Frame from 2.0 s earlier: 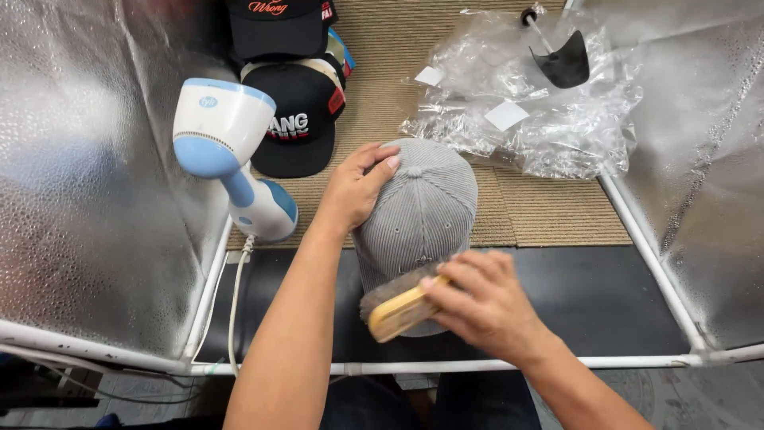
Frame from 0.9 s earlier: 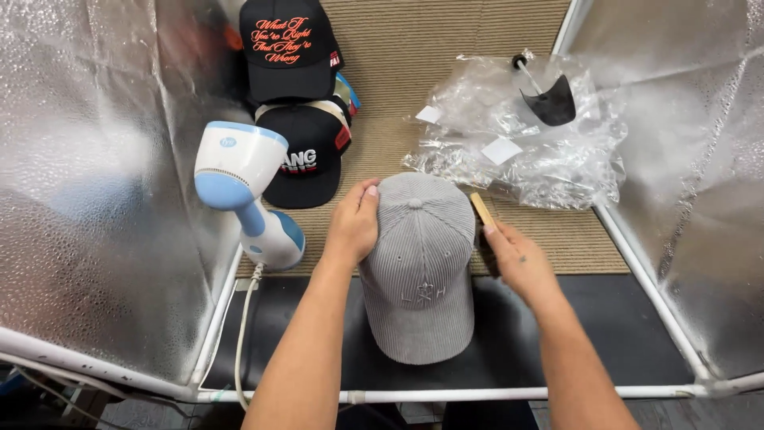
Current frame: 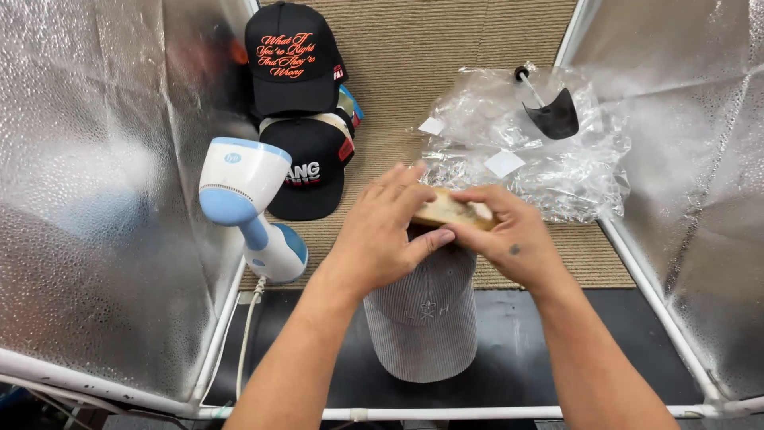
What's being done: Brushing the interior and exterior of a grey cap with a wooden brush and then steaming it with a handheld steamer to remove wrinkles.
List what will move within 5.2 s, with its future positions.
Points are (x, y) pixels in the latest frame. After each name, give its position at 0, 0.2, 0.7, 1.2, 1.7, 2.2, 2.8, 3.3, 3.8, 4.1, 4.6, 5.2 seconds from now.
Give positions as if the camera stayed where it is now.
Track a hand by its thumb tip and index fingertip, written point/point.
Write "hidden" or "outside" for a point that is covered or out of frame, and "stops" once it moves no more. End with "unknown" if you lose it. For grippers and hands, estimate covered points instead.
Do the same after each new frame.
grey corduroy cap: (421, 299) (421, 299) (416, 272) (418, 274) (414, 281) (417, 288) (422, 278) (415, 279) (416, 278) (417, 276) (417, 282) (419, 272)
wooden brush: (451, 211) (454, 210) (349, 219) (315, 258) (343, 273) (423, 249) (368, 275) (354, 314) (334, 303) (401, 340) (312, 262) (511, 293)
left hand: (454, 237)/(433, 197) (442, 231)/(431, 205) (345, 219)/(336, 225) (312, 284)/(297, 259) (338, 284)/(323, 260) (421, 286)/(408, 247) (376, 300)/(339, 266) (336, 332)/(342, 295) (323, 322)/(318, 289) (374, 342)/(384, 313) (329, 282)/(293, 256) (456, 352)/(432, 301)
right hand: (452, 227)/(458, 192) (469, 237)/(503, 205) (444, 283)/(455, 258) (447, 306)/(460, 265) (442, 255)/(453, 220) (419, 194)/(434, 198) (418, 204)/(416, 200) (415, 205)/(414, 201) (415, 204)/(415, 200) (416, 206)/(415, 201) (415, 206)/(413, 202) (504, 284)/(532, 231)

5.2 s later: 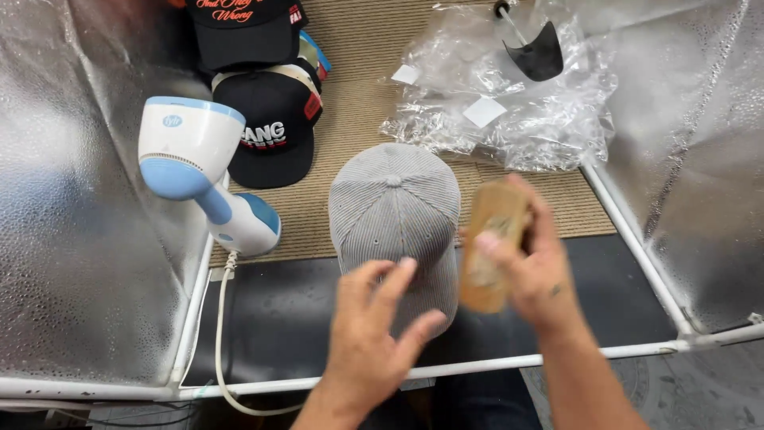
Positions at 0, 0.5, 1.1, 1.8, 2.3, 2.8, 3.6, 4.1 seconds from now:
grey corduroy cap: (395, 229) (395, 229) (389, 193) stops
wooden brush: (493, 247) (493, 204) (504, 211) (519, 221) stops
white and blue handheld steamer: (205, 185) (205, 185) (205, 185) (205, 184) (231, 152) (266, 124) (337, 82) (282, 83)
left hand: (437, 315)/(409, 265) (308, 218)/(299, 200) (358, 217)/(327, 213) (229, 194)/(166, 200) (238, 163)/(206, 141) (306, 131)/(282, 105) (364, 88)/(367, 87) (327, 120)/(319, 85)
right hand: (486, 241)/(513, 181) (468, 208)/(474, 195) (429, 142)/(409, 121) (441, 131)/(431, 116) (400, 173)/(417, 131) (406, 177)/(418, 130) (415, 164)/(418, 140) (414, 165)/(416, 137)

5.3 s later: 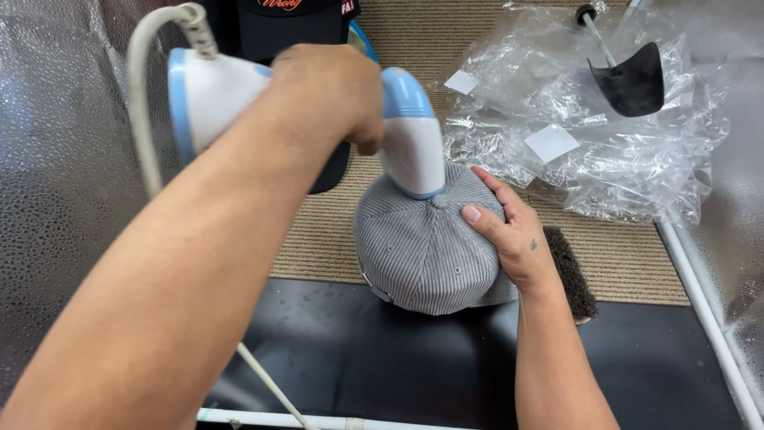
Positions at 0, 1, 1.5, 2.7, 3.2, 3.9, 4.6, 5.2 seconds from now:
grey corduroy cap: (433, 242) (433, 240) (433, 245) (458, 250) (510, 270) (488, 255) (433, 183) (441, 245)
white and blue handheld steamer: (313, 113) (284, 126) (391, 104) (279, 255) (358, 255) (322, 274) (370, 257) (256, 223)
left hand: (376, 154)/(358, 99) (340, 160)/(327, 119) (422, 126)/(425, 105) (343, 261)/(335, 217) (419, 251)/(421, 228) (392, 261)/(382, 248) (432, 247)/(440, 235) (319, 214)/(301, 187)
right hand: (469, 211)/(474, 171) (467, 212)/(473, 170) (460, 211)/(470, 173) (438, 171)/(428, 158) (444, 174)/(426, 160) (449, 173)/(429, 159) (452, 170)/(430, 159) (453, 167)/(429, 156)

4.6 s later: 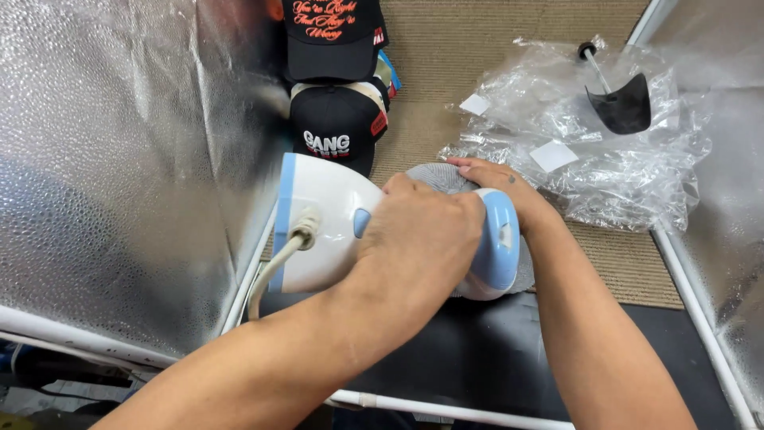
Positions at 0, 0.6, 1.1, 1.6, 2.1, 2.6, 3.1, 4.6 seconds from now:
grey corduroy cap: (448, 182) (452, 233) (448, 230) (450, 229) (456, 235) (447, 262) (449, 243) (441, 267)
white and blue handheld steamer: (394, 232) (302, 201) (360, 128) (299, 197) (313, 232) (413, 161) (434, 127) (424, 155)
left hand: (445, 224)/(452, 216) (353, 196)/(340, 175) (399, 142)/(390, 126) (350, 186)/(318, 170) (354, 232)/(339, 206) (461, 157)/(462, 162) (479, 126)/(474, 135) (476, 158)/(473, 169)
right hand: (464, 169)/(445, 163) (464, 166)/(444, 158) (483, 138)/(463, 145) (474, 149)/(460, 165) (509, 148)/(475, 162) (517, 206)/(495, 191) (520, 209)/(493, 199) (512, 210)/(489, 210)

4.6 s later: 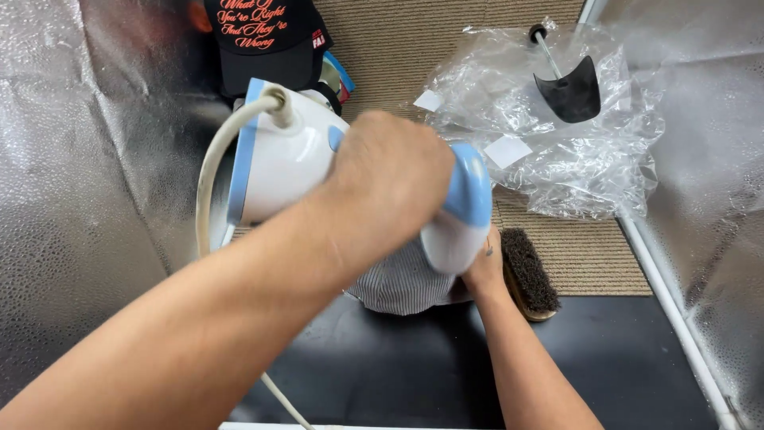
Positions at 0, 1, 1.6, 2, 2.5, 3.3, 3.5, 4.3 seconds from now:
grey corduroy cap: (403, 281) (413, 241) (387, 246) (387, 246) (413, 266) (417, 268) (417, 266) (409, 266)
white and blue handheld steamer: (358, 173) (240, 287) (278, 338) (331, 343) (339, 288) (320, 355) (310, 336) (288, 306)
left hand: (414, 171)/(413, 183) (300, 291)/(266, 259) (288, 308)/(266, 286) (304, 314)/(313, 289) (323, 252)/(331, 252) (319, 293)/(328, 315) (315, 279)/(321, 305) (310, 252)/(311, 279)
right hand: (470, 214)/(448, 215) (472, 206)/(446, 197) (378, 199)/(414, 171) (411, 188)/(403, 191) (444, 219)/(473, 206) (387, 168)/(403, 167) (388, 163)/(402, 166) (381, 158)/(397, 167)

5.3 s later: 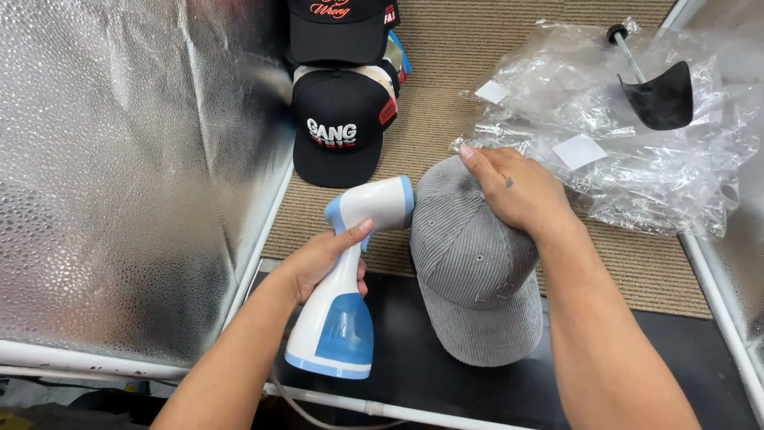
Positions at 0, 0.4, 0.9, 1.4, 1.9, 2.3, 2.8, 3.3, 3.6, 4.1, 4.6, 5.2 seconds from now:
grey corduroy cap: (475, 256) (477, 255) (476, 255) (476, 256) (476, 255) (482, 260) (482, 261) (481, 258) (481, 260) (477, 252) (496, 244) (499, 244)
white and blue handheld steamer: (346, 275) (368, 325) (404, 356) (363, 310) (348, 293) (343, 263) (327, 273) (356, 220) (387, 230) (361, 280) (394, 320) (355, 268)
left hand: (372, 224)/(370, 248) (379, 265)/(377, 291) (412, 325)/(409, 333) (376, 256)/(374, 285) (376, 241)/(371, 261) (388, 255)/(347, 214) (383, 259)/(346, 221) (371, 178)/(370, 177) (401, 184)/(395, 194) (350, 232)/(361, 238) (390, 271)/(396, 270) (394, 273)/(362, 239)
right hand: (465, 147)/(467, 157) (465, 146)/(468, 156) (463, 149)/(464, 154) (461, 149)/(461, 153) (465, 140)/(469, 155) (473, 137)/(473, 161) (483, 143)/(480, 161) (578, 261)/(579, 235) (536, 284)/(544, 256) (576, 218)/(553, 209) (540, 184)/(523, 169) (492, 157)/(486, 170)

